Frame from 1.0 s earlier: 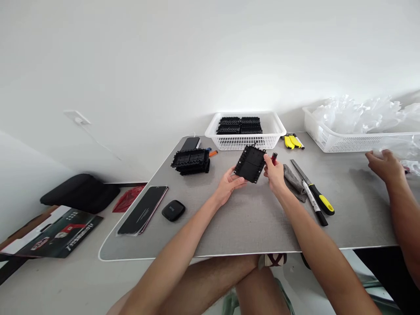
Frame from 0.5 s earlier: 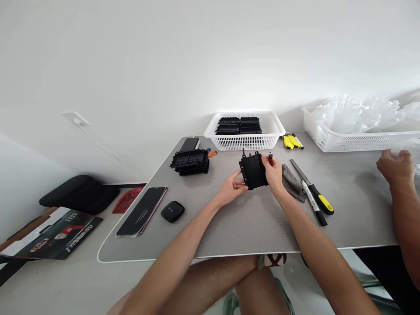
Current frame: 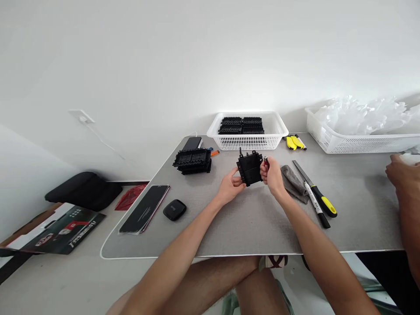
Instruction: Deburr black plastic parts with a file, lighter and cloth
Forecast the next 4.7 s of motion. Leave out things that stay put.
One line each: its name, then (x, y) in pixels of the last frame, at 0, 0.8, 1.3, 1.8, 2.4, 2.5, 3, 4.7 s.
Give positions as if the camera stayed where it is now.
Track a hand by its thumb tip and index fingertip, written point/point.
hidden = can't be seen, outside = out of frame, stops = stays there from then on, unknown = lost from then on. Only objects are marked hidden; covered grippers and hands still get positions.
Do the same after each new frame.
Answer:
black rectangular plastic part: (250, 168) hidden hidden (248, 166) (247, 160) (244, 161) (241, 164) (246, 159)
red lighter: (266, 165) (255, 173) (260, 171) (272, 162) (263, 166) (259, 169) (250, 177) (268, 165)
right hand: (267, 158)/(266, 170) (254, 167)/(255, 177) (260, 163)/(259, 174) (262, 158)/(263, 166) (260, 165)/(255, 159) (260, 167)/(253, 160) (253, 172)/(243, 168) (268, 157)/(263, 169)

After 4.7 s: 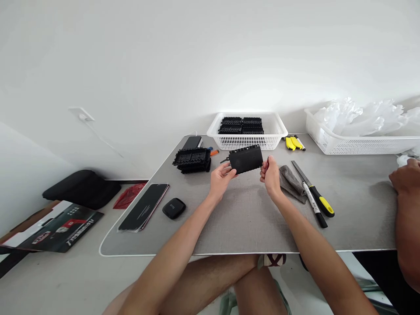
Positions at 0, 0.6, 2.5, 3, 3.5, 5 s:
black rectangular plastic part: (245, 159) (251, 161) (248, 160) (243, 158) (244, 161) (248, 171)
red lighter: (267, 165) (249, 178) (262, 171) (306, 154) (316, 173) (320, 178)
metal file with black and yellow handle: (311, 187) (311, 187) (311, 187) (311, 187) (311, 187) (267, 154)
left hand: (237, 170)/(234, 162) (241, 174)/(238, 166) (239, 173)/(235, 165) (234, 172)/(230, 164) (236, 173)/(231, 166) (232, 176)/(236, 177)
right hand: (267, 158)/(262, 169) (247, 172)/(249, 182) (261, 164)/(262, 174) (304, 156)/(305, 154) (316, 174)/(317, 175) (269, 161)/(267, 168)

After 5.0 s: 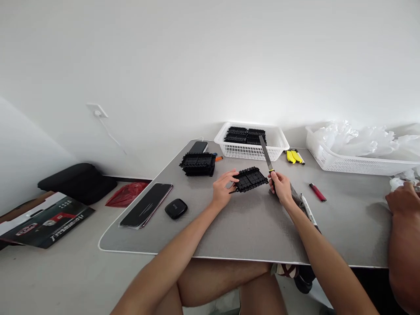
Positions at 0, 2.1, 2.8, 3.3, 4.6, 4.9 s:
black rectangular plastic part: (250, 179) (254, 176) (252, 176) (250, 176) (244, 172) (245, 173)
metal file with black and yellow handle: (269, 164) (274, 165) (271, 164) hidden (259, 178) (258, 178)
left hand: (235, 183)/(239, 184) (247, 184)/(239, 169) (249, 187)/(247, 179) (249, 187)/(247, 182) (243, 181)/(238, 178) (243, 182)/(239, 179)

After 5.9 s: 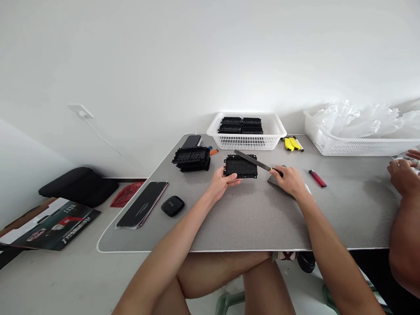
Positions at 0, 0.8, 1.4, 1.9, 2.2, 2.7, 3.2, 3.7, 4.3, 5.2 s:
metal file with black and yellow handle: (263, 166) (257, 166) (269, 165) (272, 163) (258, 166) (263, 165) (267, 162) (266, 162) (254, 168) (249, 170)
right hand: (269, 171)/(273, 178) (269, 172)/(273, 177) (275, 171)/(279, 175) (278, 168)/(281, 174) (267, 170)/(270, 178) (270, 169)/(274, 179) (272, 167)/(278, 177) (271, 167)/(276, 178) (263, 172)/(269, 180) (258, 174)/(264, 183)

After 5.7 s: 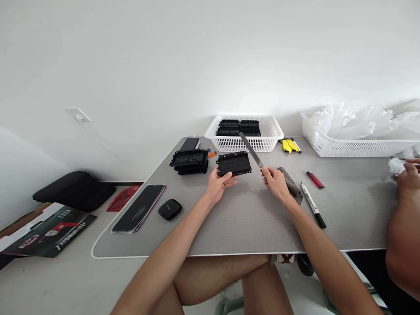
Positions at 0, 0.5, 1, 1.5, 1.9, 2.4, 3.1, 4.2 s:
black rectangular plastic part: (234, 164) (248, 171) (249, 178) (242, 173) (240, 171) (240, 170) (238, 170) (237, 169)
metal file with black and yellow handle: (258, 162) (268, 157) (267, 154) (245, 171) (249, 167) (249, 168) (255, 164) (256, 163)
left hand: (233, 173)/(228, 167) (239, 176)/(237, 169) (244, 181)/(243, 172) (239, 177)/(236, 169) (237, 176)/(232, 167) (236, 175)/(231, 167) stops
right hand: (262, 168)/(264, 179) (260, 170)/(264, 173) (259, 169)/(262, 172) (251, 176)/(253, 187) (255, 174)/(258, 184) (256, 174)/(258, 182) (260, 172)/(262, 179) (261, 171)/(263, 181)

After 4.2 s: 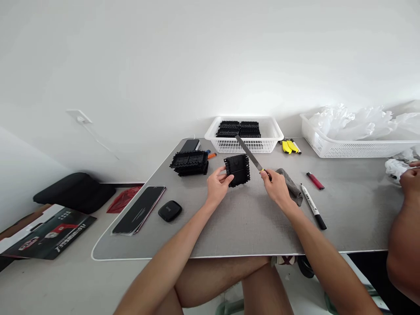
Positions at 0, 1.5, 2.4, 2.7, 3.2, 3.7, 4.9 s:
black rectangular plastic part: (238, 170) (246, 175) (240, 173) (240, 173) stops
metal file with black and yellow handle: (257, 164) (268, 160) (245, 175) (247, 174) (250, 172) (255, 170) (260, 172)
left hand: (235, 175)/(230, 168) (245, 185)/(237, 169) (243, 182)/(236, 169) (242, 181)/(236, 167) stops
right hand: (262, 172)/(264, 182) (262, 172)/(262, 171) (255, 179)/(258, 188) (257, 177)/(261, 187) (258, 176)/(263, 187) (262, 174)/(266, 185) (267, 175)/(269, 179)

